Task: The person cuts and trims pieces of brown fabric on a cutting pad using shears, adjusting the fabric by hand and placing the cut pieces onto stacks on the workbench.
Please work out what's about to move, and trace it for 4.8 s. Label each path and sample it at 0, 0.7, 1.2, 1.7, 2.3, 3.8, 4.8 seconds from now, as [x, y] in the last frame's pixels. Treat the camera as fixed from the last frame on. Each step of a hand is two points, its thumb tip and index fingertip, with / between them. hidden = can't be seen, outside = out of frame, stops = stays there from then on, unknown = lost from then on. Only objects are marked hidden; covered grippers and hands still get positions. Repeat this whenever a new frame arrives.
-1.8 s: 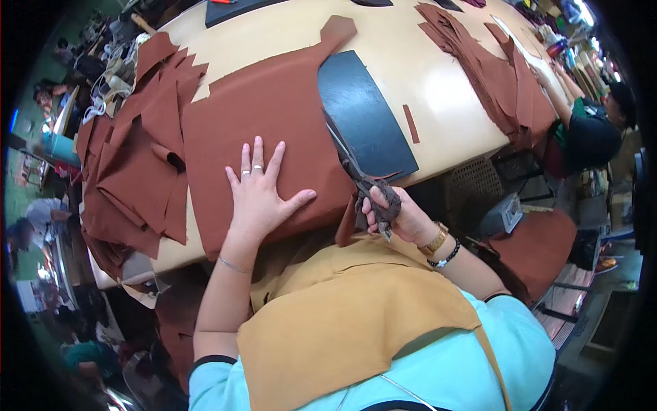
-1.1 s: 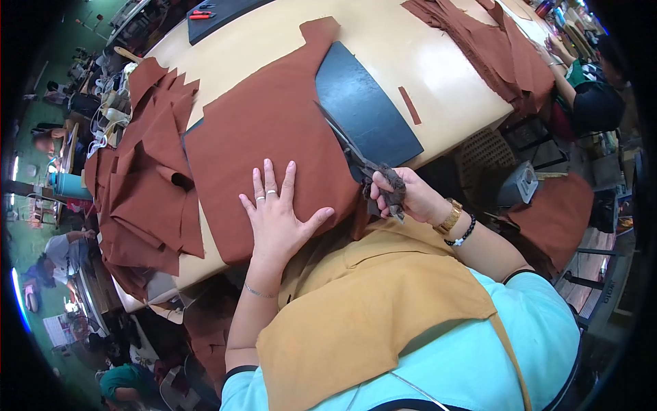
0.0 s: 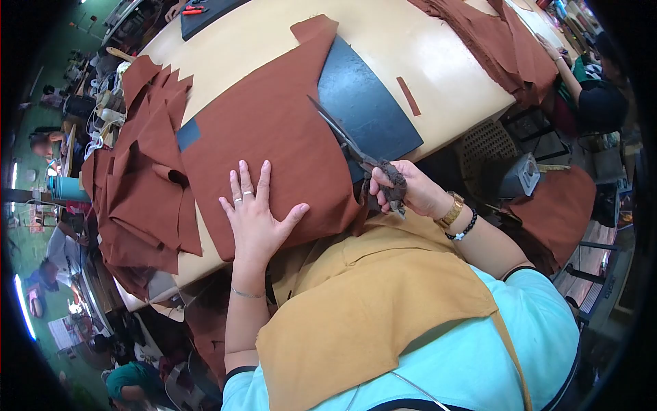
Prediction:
large shears with cloth-wrapped handles: [363, 159] [370, 165] [374, 170] [374, 173] [374, 171] [371, 163] [371, 162]
brown fabric garment panel: [268, 148] [276, 152] [275, 157] [291, 154] [278, 166] [296, 169] [299, 169]
right hand: [373, 170]/[379, 191] [387, 179]/[388, 201] [387, 188]/[389, 202] [386, 193]/[389, 205] [390, 188]/[392, 202] [388, 181]/[392, 197] [385, 177]/[388, 194]

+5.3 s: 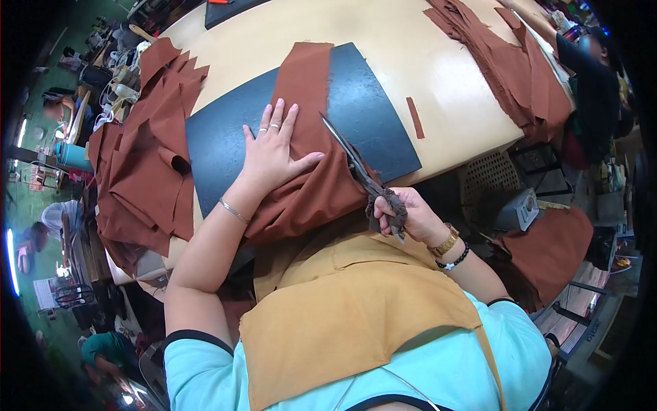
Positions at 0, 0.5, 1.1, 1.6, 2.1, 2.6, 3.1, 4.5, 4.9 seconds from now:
large shears with cloth-wrapped handles: [366, 180] [367, 179] [369, 180] [369, 178] [371, 177] [369, 175] [377, 168] [407, 175] [412, 185]
brown fabric garment panel: [305, 180] [306, 176] [312, 175] [320, 184] [327, 196] [333, 203] [331, 192] [314, 150] [315, 146]
left hand: [318, 157]/[293, 106] [312, 133]/[292, 108] [325, 144]/[302, 97] [337, 155]/[306, 108] [341, 165]/[315, 117] [343, 177]/[323, 126] [349, 154]/[322, 123] [298, 184]/[320, 152] [294, 185]/[312, 148]
right hand: [378, 197]/[379, 214] [377, 198]/[377, 214] [377, 196]/[377, 211] [376, 194]/[375, 210] [377, 191]/[375, 208] [375, 188]/[373, 203] [383, 181]/[374, 197] [438, 196]/[429, 212] [453, 198]/[438, 221]

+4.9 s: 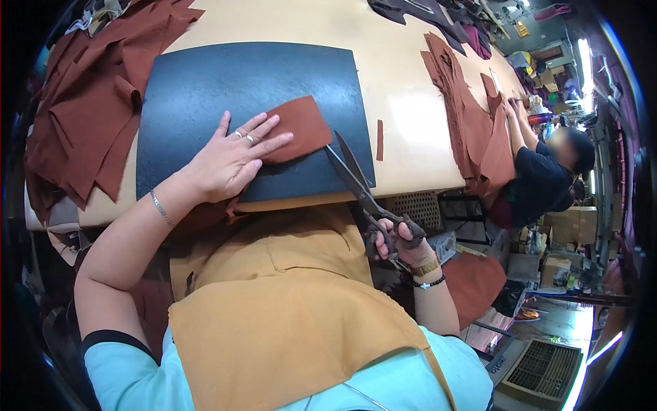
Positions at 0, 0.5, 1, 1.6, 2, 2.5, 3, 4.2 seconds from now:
large shears with cloth-wrapped handles: [366, 200] [357, 192] [359, 197] [358, 195] [355, 190] [355, 187] [349, 177] [432, 132]
brown fabric garment panel: [287, 134] [288, 139] [288, 145] [291, 149] [293, 152] [294, 155] [296, 157] [132, 65]
right hand: [405, 223]/[382, 240] [382, 223]/[371, 233] [375, 231]/[374, 240] [371, 227]/[370, 237] [368, 220]/[367, 231] [368, 212]/[366, 225] [365, 204]/[363, 216] [377, 203]/[380, 186]

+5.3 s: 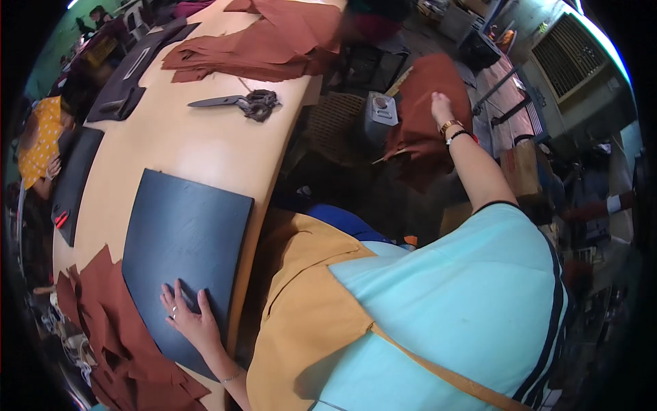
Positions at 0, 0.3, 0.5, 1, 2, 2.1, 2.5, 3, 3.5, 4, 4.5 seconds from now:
large shears with cloth-wrapped handles: [240, 102] [240, 102] [240, 102] [240, 102] [240, 102] [240, 102] [240, 102] [230, 105] [271, 204] [261, 215] [261, 216]
brown fabric garment panel: [431, 108] [423, 59] [150, 85] [137, 295] [170, 286] [155, 279] [167, 296] [150, 317] [144, 326] [140, 324] [136, 320]
left hand: [199, 292]/[177, 282] [197, 347]/[207, 318] unknown
right hand: [433, 90]/[431, 95] [427, 17]/[414, 14] [158, 141]/[162, 138] [205, 268]/[207, 268] [350, 351]/[325, 365] [361, 345]/[326, 365] [239, 89]/[241, 79] [244, 115]/[249, 113] [297, 200]/[308, 205] [281, 204]/[297, 218] [278, 222]/[290, 222]

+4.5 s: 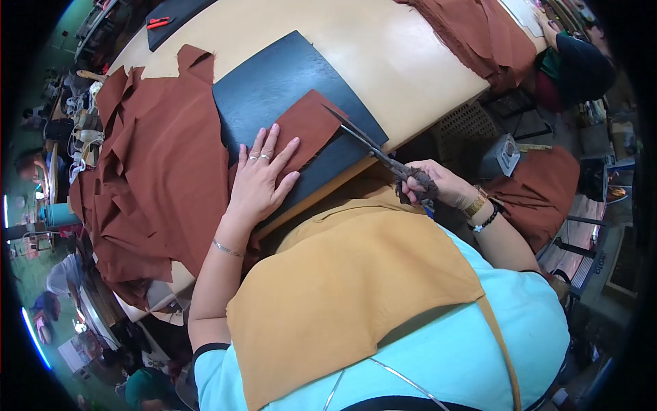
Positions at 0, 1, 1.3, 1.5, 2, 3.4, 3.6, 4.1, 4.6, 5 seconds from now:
large shears with cloth-wrapped handles: [391, 163] [394, 170] [390, 169] [396, 174] [389, 172] [386, 151] [410, 123] [391, 119] [365, 161] [365, 172]
brown fabric garment panel: [180, 159] [181, 162] [180, 164] [180, 166] [182, 168] [187, 165] [190, 159] [269, 95] [216, 92] [220, 110]
right hand: [405, 183]/[409, 189] [415, 195]/[420, 200] [404, 187]/[407, 194] [409, 194]/[412, 199] [405, 191]/[406, 196] [406, 169]/[406, 175] [435, 131]/[424, 148] [406, 138]/[405, 148] [388, 175]/[392, 180] [392, 182]/[397, 187]

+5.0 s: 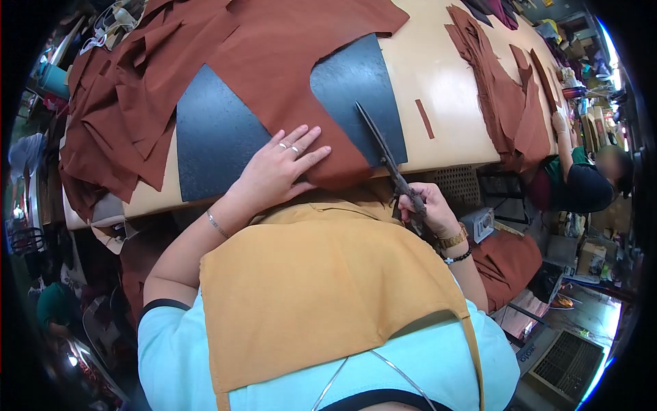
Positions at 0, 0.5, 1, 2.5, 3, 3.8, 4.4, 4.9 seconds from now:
large shears with cloth-wrapped handles: [397, 178] [393, 185] [384, 186] [379, 176] [378, 175] [377, 176] [373, 171] [375, 169]
brown fabric garment panel: [282, 57] [296, 54] [301, 53] [308, 59] [309, 61] [310, 60] [308, 56] [302, 61]
left hand: [309, 184]/[327, 150] [304, 174]/[332, 156] [321, 166]/[325, 141] [316, 140]/[305, 76] [318, 144]/[307, 79] [327, 136]/[309, 82] [322, 131]/[322, 69] [331, 134]/[317, 73]
right hand: [400, 199]/[400, 206] [411, 208]/[410, 218] [396, 211]/[398, 217] [389, 196]/[390, 203] [387, 197]/[389, 204] [384, 198]/[385, 205] [380, 191]/[384, 203] [381, 189]/[384, 201]

